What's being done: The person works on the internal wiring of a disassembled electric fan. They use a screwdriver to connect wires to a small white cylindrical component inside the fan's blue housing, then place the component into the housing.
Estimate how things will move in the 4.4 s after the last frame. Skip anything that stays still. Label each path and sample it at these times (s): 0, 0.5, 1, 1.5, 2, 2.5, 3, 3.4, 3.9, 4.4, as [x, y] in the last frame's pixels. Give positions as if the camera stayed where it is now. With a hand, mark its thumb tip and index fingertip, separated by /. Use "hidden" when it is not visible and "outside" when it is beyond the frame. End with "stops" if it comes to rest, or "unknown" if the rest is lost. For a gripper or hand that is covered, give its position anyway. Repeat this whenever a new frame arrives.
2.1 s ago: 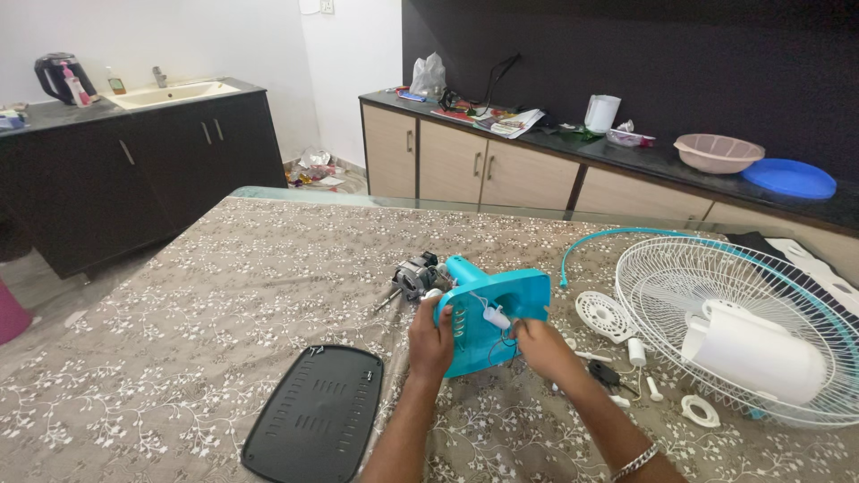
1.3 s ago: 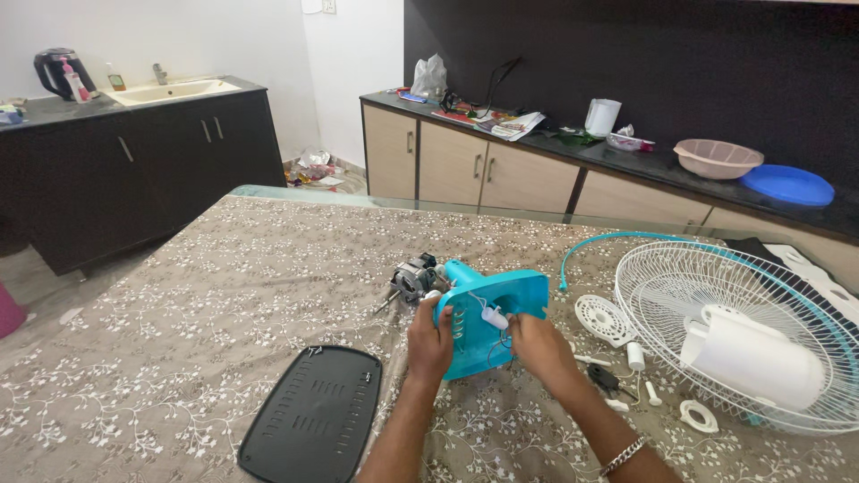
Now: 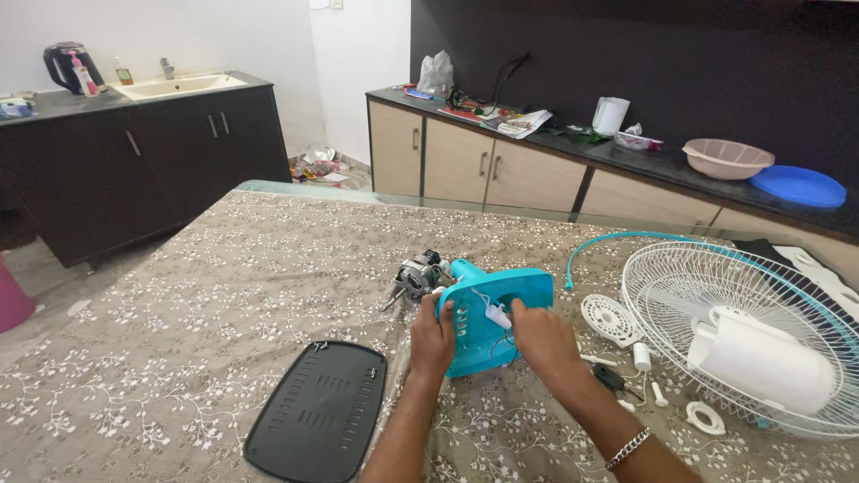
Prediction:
blue fan base housing: [494, 319] [492, 318] [495, 319] [491, 318] [492, 320] [478, 322] stops
green-handled screwdriver: [510, 314] [517, 323] [512, 316] [507, 312] [515, 325] [532, 359] [527, 377] [528, 411] stops
left hand: [447, 302]/[444, 297] [447, 303]/[443, 296] [445, 300]/[442, 298] [446, 301]/[441, 295] [438, 298]/[435, 294] [415, 293]/[409, 284] [494, 359]/[477, 334] [495, 348]/[497, 338] [481, 322]/[480, 313] [490, 337]/[470, 318]
right hand: [516, 319]/[525, 318] [511, 309]/[515, 325] [512, 321]/[518, 321] [507, 317]/[506, 325] [510, 310]/[504, 324] [526, 361]/[519, 341] [524, 386]/[522, 360] [505, 350]/[509, 316] [502, 326]/[496, 320] [509, 320]/[511, 310]

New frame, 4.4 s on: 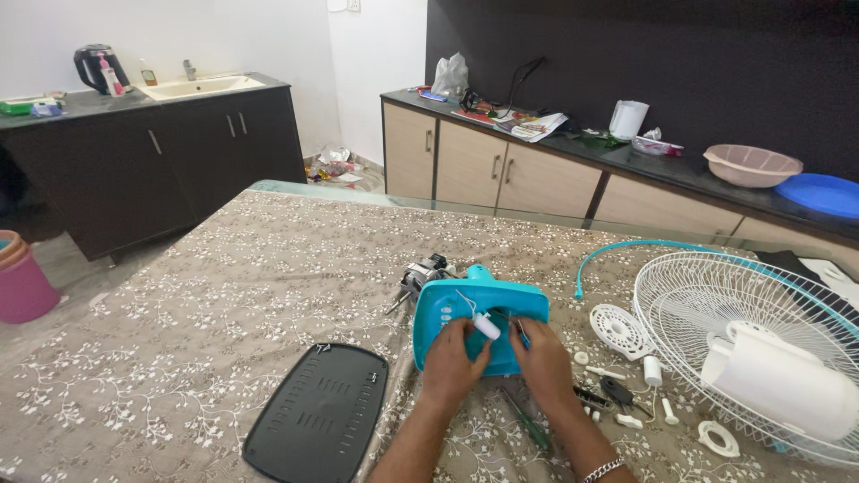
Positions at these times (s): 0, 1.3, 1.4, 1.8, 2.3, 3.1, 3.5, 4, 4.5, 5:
left hand: [490, 345]/[471, 324] [494, 348]/[466, 313] [494, 346]/[469, 314] [487, 341]/[472, 314] [493, 343]/[470, 316] [474, 335]/[466, 326] [473, 334]/[462, 323] [476, 336]/[461, 322] [465, 334]/[456, 328] [469, 332]/[458, 328]
right hand: [510, 329]/[513, 318] [505, 328]/[496, 311] [503, 326]/[494, 312] [506, 319]/[502, 311] [501, 319]/[498, 316] [492, 319]/[494, 317] [513, 335]/[515, 327] [517, 337]/[509, 330] [499, 318]/[492, 307] [518, 307]/[510, 299]

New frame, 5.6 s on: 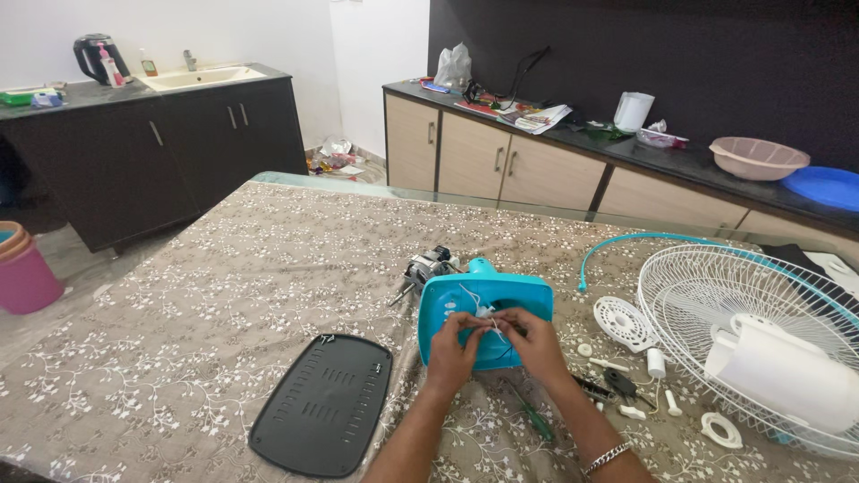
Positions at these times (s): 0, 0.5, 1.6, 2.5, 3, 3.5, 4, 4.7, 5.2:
left hand: [482, 330]/[474, 321] [479, 328]/[470, 319] [483, 330]/[462, 315] [478, 331]/[450, 307] [470, 336]/[448, 306] [464, 342]/[462, 316] [478, 350]/[474, 333] [484, 327]/[482, 324] [483, 329]/[486, 322]
right hand: [499, 323]/[495, 316] [492, 335]/[487, 321] [497, 326]/[492, 321] [500, 329]/[494, 321] [515, 310]/[515, 307] [523, 306]/[520, 307] [511, 317]/[509, 314] [500, 322]/[495, 318] [502, 323]/[503, 314]

